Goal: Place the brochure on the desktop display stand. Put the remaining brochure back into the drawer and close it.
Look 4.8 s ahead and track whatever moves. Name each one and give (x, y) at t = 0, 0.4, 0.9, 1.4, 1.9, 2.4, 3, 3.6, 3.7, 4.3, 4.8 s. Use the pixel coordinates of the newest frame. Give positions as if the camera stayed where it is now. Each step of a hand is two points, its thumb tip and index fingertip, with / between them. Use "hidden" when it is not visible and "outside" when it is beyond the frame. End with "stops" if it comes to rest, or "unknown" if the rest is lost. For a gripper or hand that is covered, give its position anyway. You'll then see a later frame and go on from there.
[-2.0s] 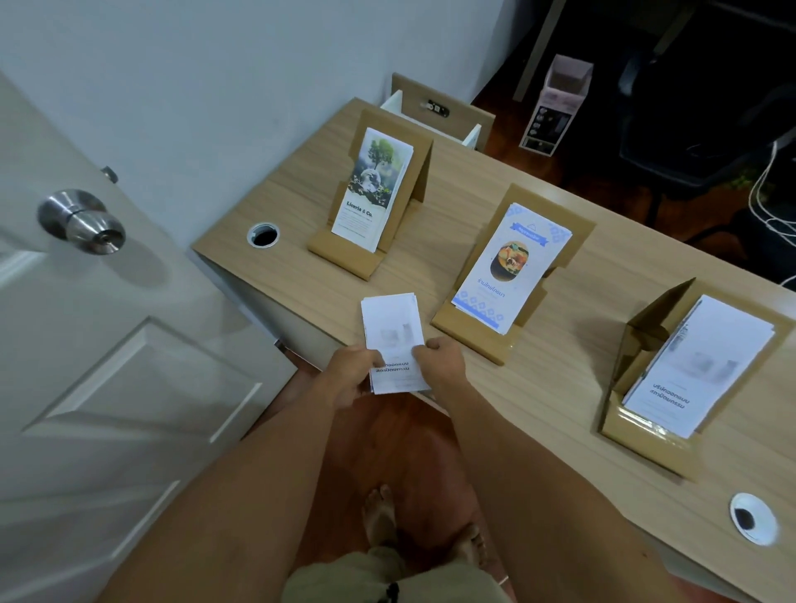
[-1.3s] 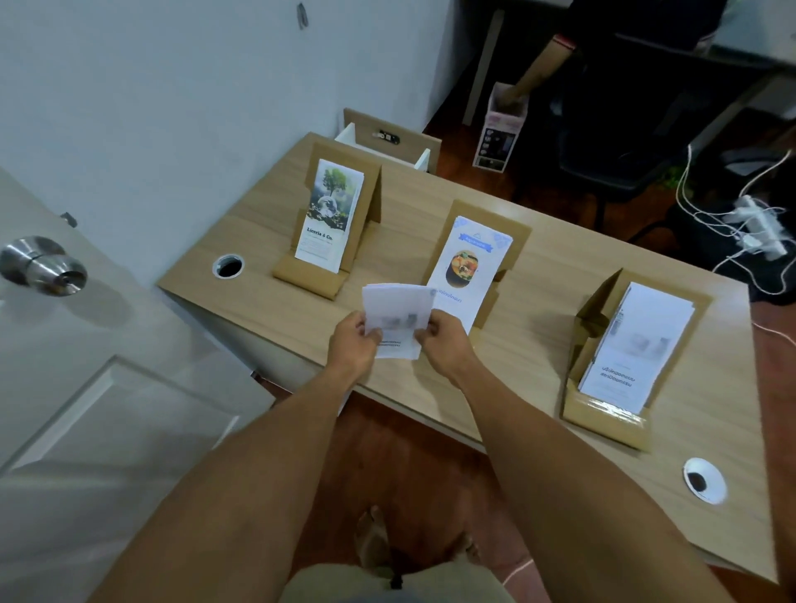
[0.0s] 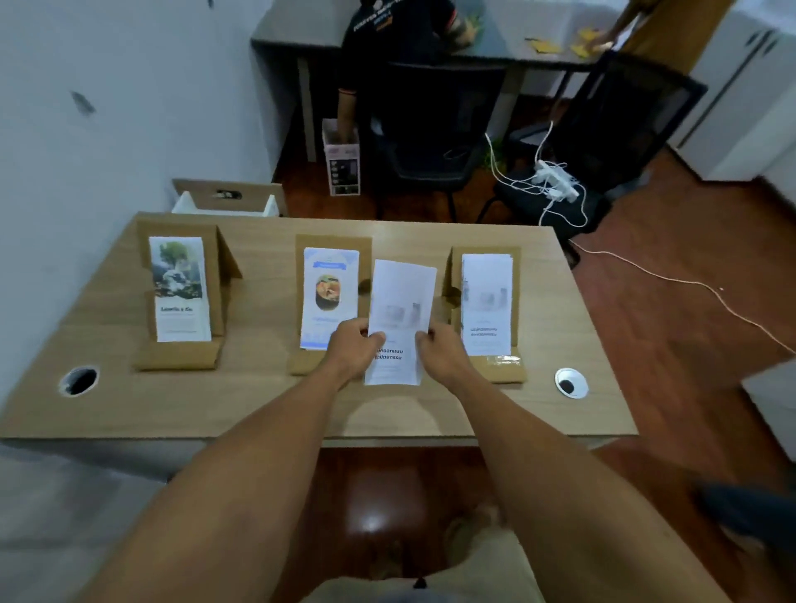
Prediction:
white brochure stack: (399, 322) (533, 330) (728, 362) outside outside (790, 222) (694, 138) (603, 107) (578, 103) (478, 92) (410, 93)
left hand: (381, 336)/(385, 335) (509, 339)/(507, 343) (701, 366)/(700, 370) outside outside (758, 231)/(771, 231) (674, 151)/(675, 156) (585, 125)/(589, 125) (563, 121)/(565, 122) (469, 109)/(469, 112) (407, 114)/(411, 117)
right hand: (423, 335)/(411, 337) (556, 349)/(551, 351) (745, 386)/(742, 385) outside outside outside/(790, 235) (692, 148)/(692, 155) (598, 117)/(599, 121) (575, 113)/(577, 118) (474, 101)/(476, 106) (403, 105)/(408, 104)

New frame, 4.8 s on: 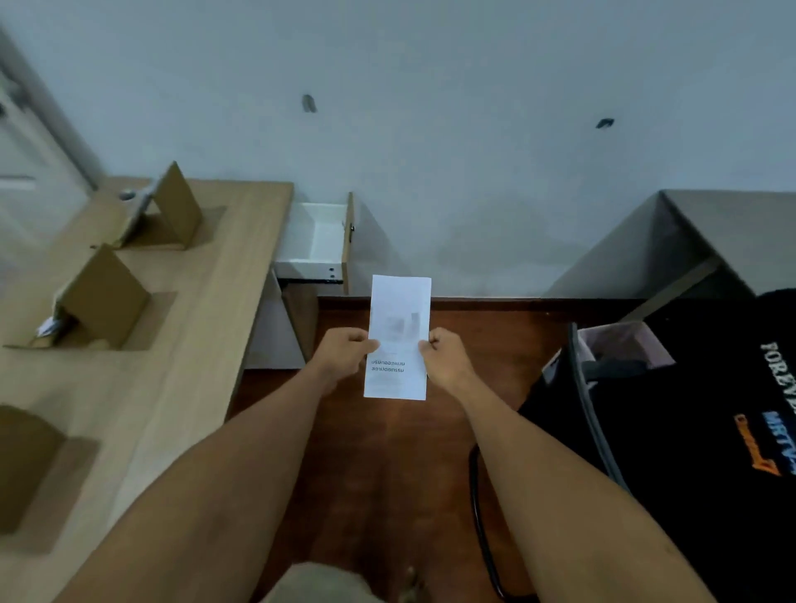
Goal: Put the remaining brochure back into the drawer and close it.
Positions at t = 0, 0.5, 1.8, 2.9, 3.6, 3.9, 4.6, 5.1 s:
white brochure stack: (398, 337) (355, 266) (308, 184) (305, 233) (305, 237) (299, 226) (299, 226) hidden
white drawer with wooden front: (315, 241) (315, 241) (315, 241) (315, 241) (315, 241) (315, 241) (308, 221) (290, 217)
left hand: (374, 346)/(374, 356) (335, 285)/(340, 291) (291, 210)/(293, 214) (270, 235)/(264, 224) (269, 233)/(263, 224) (269, 232)/(264, 224) (266, 230)/(254, 224) (265, 229)/(254, 224)
right hand: (426, 346)/(424, 352) (382, 283)/(382, 292) (329, 211)/(326, 209) (317, 240)/(312, 245) (324, 250)/(314, 244) (325, 233)/(313, 224) (336, 223)/(339, 222) (305, 227)/(309, 222)

